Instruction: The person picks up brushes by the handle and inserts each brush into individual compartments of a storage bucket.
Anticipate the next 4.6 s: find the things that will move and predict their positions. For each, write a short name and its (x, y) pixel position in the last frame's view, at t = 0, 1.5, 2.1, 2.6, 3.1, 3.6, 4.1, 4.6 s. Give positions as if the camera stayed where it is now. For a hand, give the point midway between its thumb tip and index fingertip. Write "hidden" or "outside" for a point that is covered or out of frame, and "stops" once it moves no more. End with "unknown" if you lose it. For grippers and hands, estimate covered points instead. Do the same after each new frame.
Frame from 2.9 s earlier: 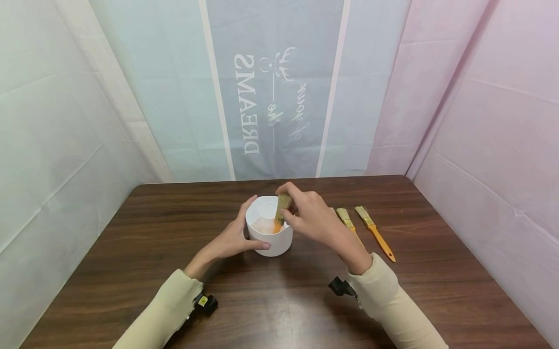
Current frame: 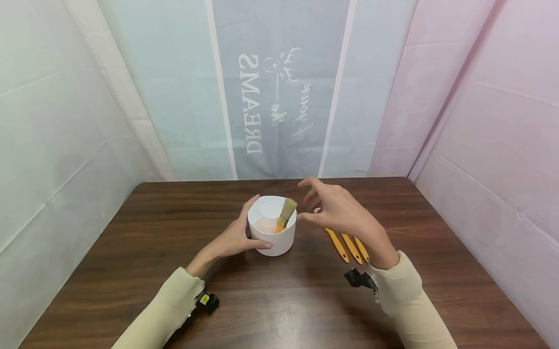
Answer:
right hand: (302, 203) (361, 200) (375, 205) (376, 218) (375, 221) stops

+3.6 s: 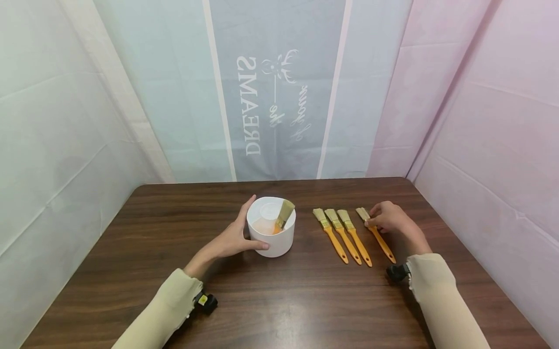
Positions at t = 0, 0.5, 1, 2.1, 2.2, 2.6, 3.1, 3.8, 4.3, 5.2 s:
paintbrush with orange handle: (278, 227) (276, 228) (273, 228) (269, 228) (268, 228) (266, 228) stops
paintbrush with orange handle: (375, 231) (375, 231) (375, 230) (373, 227) (373, 227) (371, 224) (368, 223) (363, 217) (361, 212) (354, 208)
right hand: (374, 222) (373, 223) (373, 222) (376, 213) (376, 212) (374, 209) (370, 206) (367, 198) (364, 192) (360, 188)

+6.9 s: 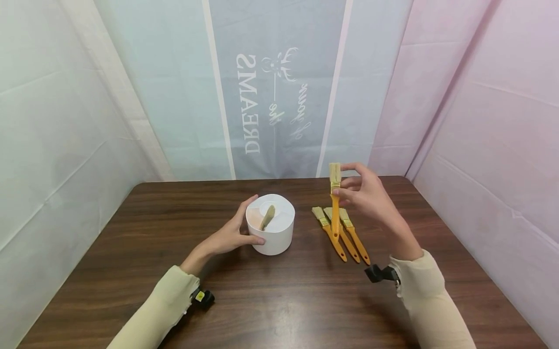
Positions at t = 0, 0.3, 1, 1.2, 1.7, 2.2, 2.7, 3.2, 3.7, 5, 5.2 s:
paintbrush with orange handle: (335, 201) (332, 201) (324, 198) (322, 198) (320, 198) (315, 193) (310, 190) (307, 185) (302, 186) (299, 189) (298, 189)
right hand: (341, 180) (338, 180) (329, 176) (328, 176) (325, 176) (323, 173) (321, 171) (320, 169) (314, 171) (309, 173) (309, 173)

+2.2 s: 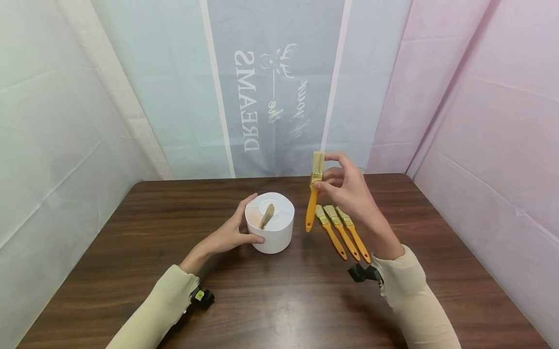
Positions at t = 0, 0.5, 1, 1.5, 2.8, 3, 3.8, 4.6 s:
paintbrush with orange handle: (314, 191) (309, 188) (306, 183) (301, 184) (298, 187) stops
right hand: (322, 171) (320, 169) (319, 167) (314, 169) (308, 171) stops

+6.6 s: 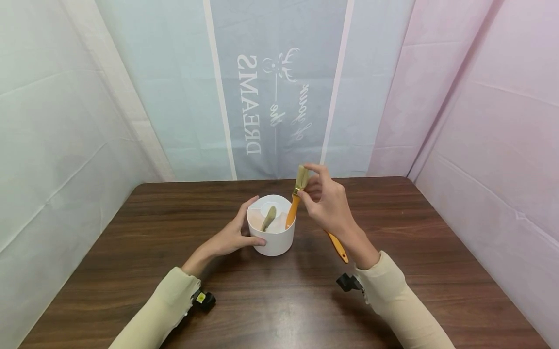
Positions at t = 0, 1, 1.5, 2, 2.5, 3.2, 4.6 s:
paintbrush with orange handle: (296, 199) (295, 203) (294, 206) (293, 207) (293, 209) (291, 213) (289, 217)
right hand: (305, 180) (303, 184) (301, 187) (301, 188) (300, 191) (298, 194) (295, 199)

